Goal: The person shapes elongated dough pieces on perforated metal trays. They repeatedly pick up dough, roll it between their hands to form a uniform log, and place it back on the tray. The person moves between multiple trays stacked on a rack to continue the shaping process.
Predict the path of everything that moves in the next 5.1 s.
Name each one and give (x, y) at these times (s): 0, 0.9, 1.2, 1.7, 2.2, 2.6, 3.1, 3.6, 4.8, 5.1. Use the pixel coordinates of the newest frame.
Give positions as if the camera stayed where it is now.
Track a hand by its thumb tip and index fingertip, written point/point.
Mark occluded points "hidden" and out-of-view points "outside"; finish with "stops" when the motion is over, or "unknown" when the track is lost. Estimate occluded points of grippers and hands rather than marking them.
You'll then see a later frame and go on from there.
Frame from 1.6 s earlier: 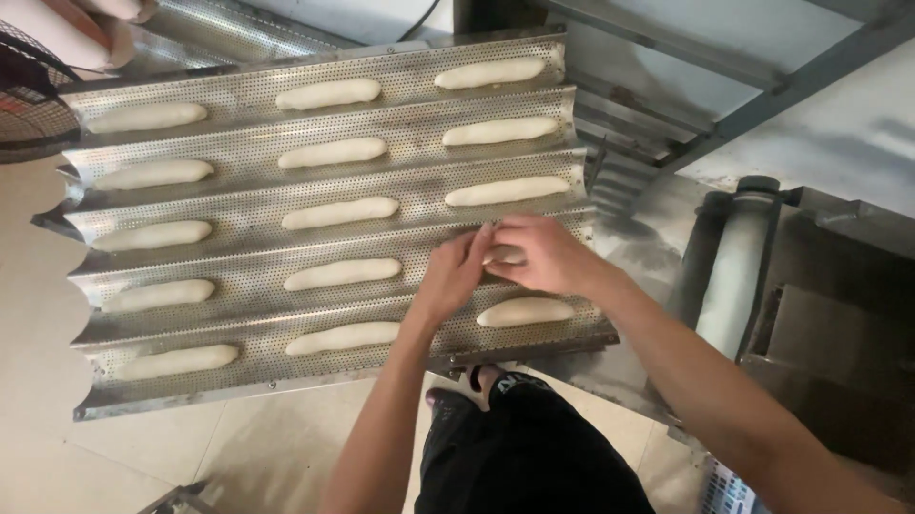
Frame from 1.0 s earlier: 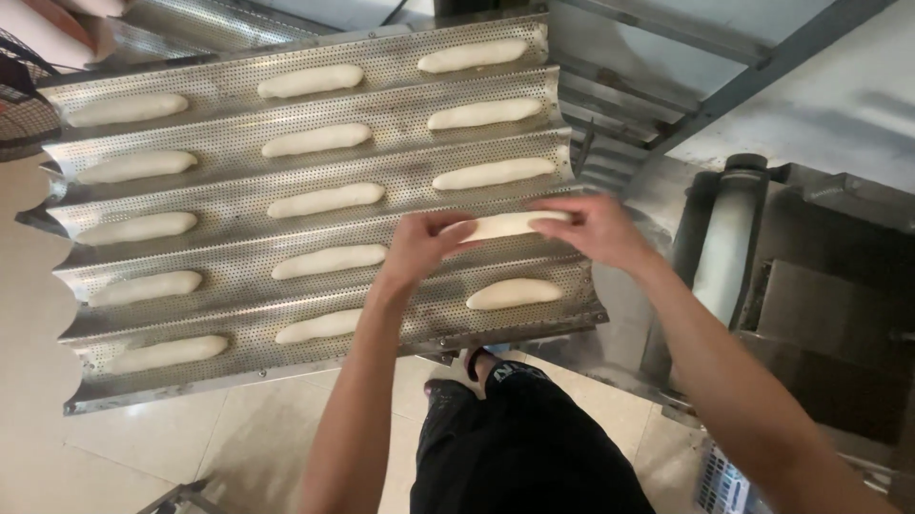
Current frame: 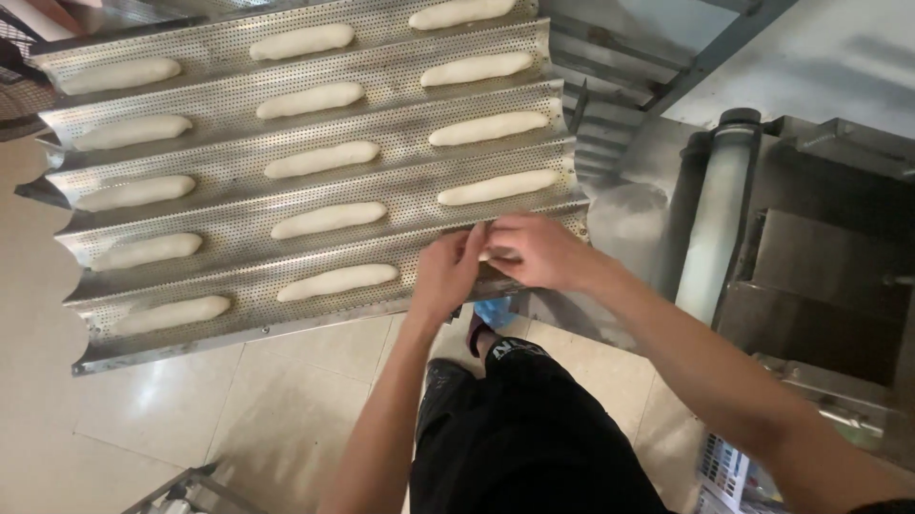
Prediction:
dough log: (500, 256) (514, 249) (512, 254) (512, 247) (505, 276) (505, 276) (505, 276) (505, 276) (505, 276) hidden
perforated metal baguette tray: hidden hidden hidden hidden hidden hidden hidden outside (268, 322) (350, 196)
dough log: hidden hidden hidden hidden hidden hidden hidden hidden outside (99, 157)
dough log: hidden hidden hidden hidden hidden hidden hidden hidden (28, 431) (114, 220)
dough log: hidden hidden hidden hidden hidden hidden hidden hidden (76, 481) (139, 280)
dough log: hidden hidden hidden hidden hidden hidden hidden hidden outside (153, 348)
dough log: hidden hidden hidden hidden hidden hidden hidden hidden (158, 211) (282, 44)
dough log: hidden hidden hidden hidden hidden hidden hidden hidden (193, 281) (299, 116)
dough log: hidden hidden hidden hidden hidden hidden hidden hidden (247, 328) (331, 176)
dough log: hidden hidden hidden hidden hidden hidden hidden hidden (268, 401) (337, 247)
left hand: (488, 226)/(491, 243) (510, 262)/(491, 242) (482, 265)/(472, 250) (456, 262)/(452, 254) (456, 261)/(452, 244) (238, 360)/(260, 334) outside outside outside (133, 406)/(180, 410)
right hand: (489, 266)/(490, 256) (522, 253)/(516, 230) (544, 249)/(540, 230) (551, 247)/(554, 226) (572, 237)/(564, 215) (358, 261)/(353, 242) outside outside (458, 282)/(480, 262) (591, 137)/(592, 164)

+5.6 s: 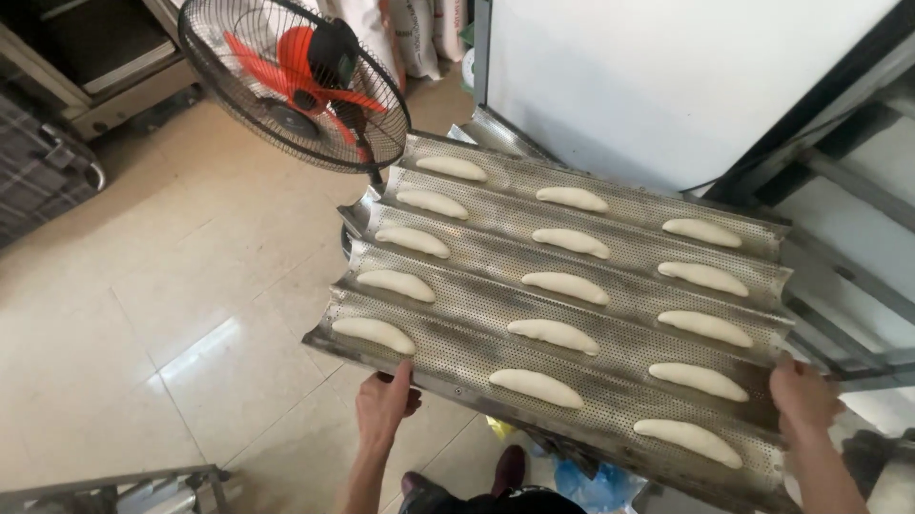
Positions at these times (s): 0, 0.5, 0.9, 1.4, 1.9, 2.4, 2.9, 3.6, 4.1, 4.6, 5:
perforated metal baguette tray: (560, 307) (558, 289) stops
dough log: (452, 167) (434, 154) (418, 150) (439, 142) (448, 157) stops
dough log: (432, 203) (434, 201) (434, 201) (434, 201) (434, 201) (412, 194) (428, 193) (434, 199) stops
dough log: (413, 241) (415, 240) (415, 240) (415, 240) (415, 240) (415, 240) (415, 240) (415, 240) (414, 232) (411, 219) (418, 238)
left hand: (408, 365)/(414, 385) (392, 245)/(400, 263) (410, 136)/(411, 141) (444, 141)/(444, 141) (422, 149)/(420, 147) (405, 157)/(405, 158) (421, 171)/(422, 172) (401, 185)/(393, 171) (395, 190)/(400, 217) (385, 198)/(396, 199) (393, 228)/(388, 222)
right hand: (790, 356)/(791, 369) (534, 198)/(530, 187) (424, 167)/(429, 162) (455, 165)/(459, 153) (479, 163)/(483, 155) (400, 195)/(405, 191) (433, 203)/(439, 190) (449, 195)/(455, 188) (395, 230)/(401, 213) (409, 215)/(413, 203) (440, 244)/(444, 232)

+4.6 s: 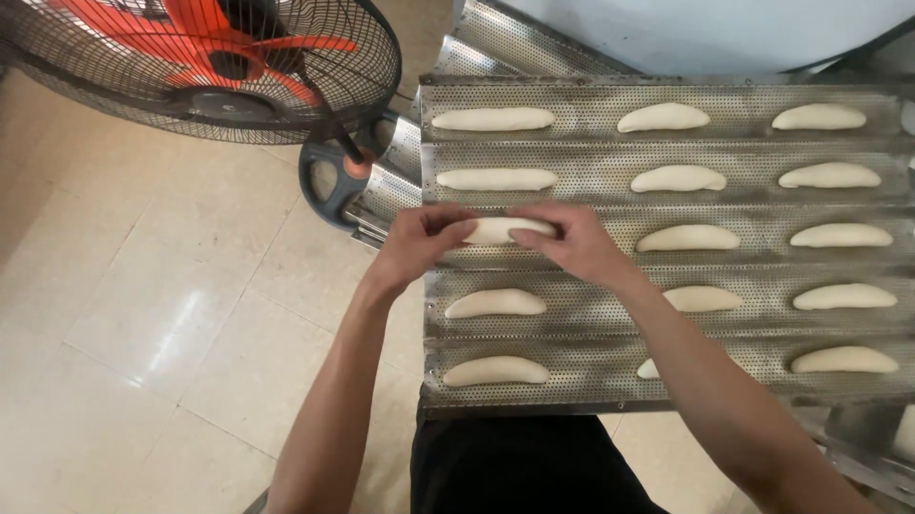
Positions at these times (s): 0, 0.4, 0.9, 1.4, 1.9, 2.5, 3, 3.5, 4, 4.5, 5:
dough log: (495, 303) (495, 303) (470, 312) (496, 297) (502, 304) stops
dough log: (495, 371) (495, 371) (495, 371) (495, 371) (495, 371) (465, 384) (494, 370) (503, 376) (520, 373) stops
dough log: (662, 117) (662, 117) (662, 117) (662, 117) (662, 117) (662, 117) (662, 117) (662, 117) (662, 117) (658, 124) (714, 92)
left hand: (472, 224)/(474, 213) (462, 239)/(448, 229) (467, 291)/(465, 286) (493, 307)/(483, 283) (462, 307)/(449, 291) (471, 377)/(464, 368) (489, 389)/(483, 364) (459, 384)/(448, 366) (599, 296)/(577, 282) (678, 84)/(660, 103) (753, 80)/(721, 65)
right hand: (514, 238)/(506, 215) (545, 250)/(542, 232) (465, 328)/(466, 314) (521, 322)/(514, 286) (553, 319)/(553, 300) (462, 401)/(465, 382) (522, 401)/(513, 365) (554, 395)/(548, 373) (674, 206)/(671, 192) (659, 144)/(661, 125) (752, 94)/(729, 72)

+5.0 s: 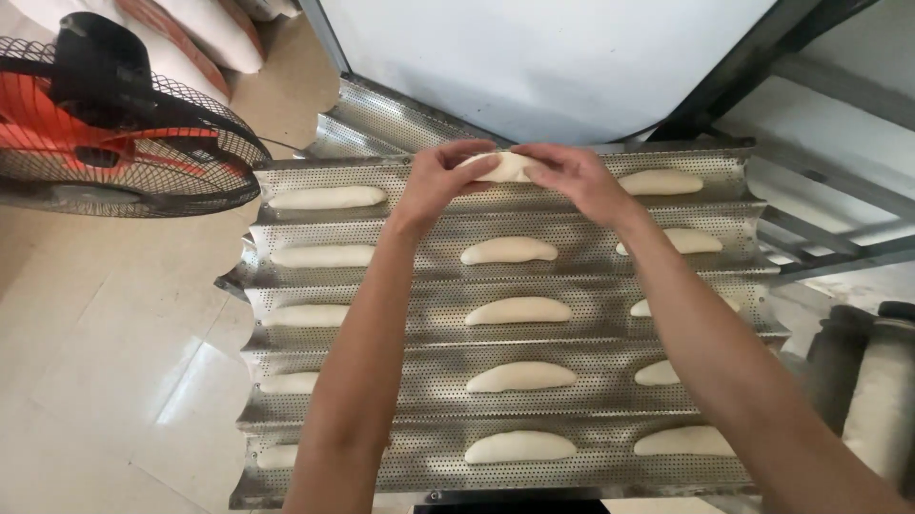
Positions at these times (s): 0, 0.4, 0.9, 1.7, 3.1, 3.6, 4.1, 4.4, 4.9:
dough log: (502, 167) (508, 186) (497, 188) stops
left hand: (504, 162)/(495, 143) (469, 185)/(466, 174) (455, 195)/(446, 190) (502, 243)/(500, 211) (524, 319)/(513, 300) (473, 317)/(458, 306) (472, 353)/(465, 344) (508, 362)/(519, 374) (514, 393)/(506, 357)
right hand: (521, 172)/(512, 149) (544, 194)/(542, 175) (507, 233)/(507, 215) (522, 257)/(513, 226) (538, 327)/(535, 301) (546, 313)/(544, 296) (501, 391)/(493, 377) (500, 411)/(494, 382) (546, 397)/(533, 361)

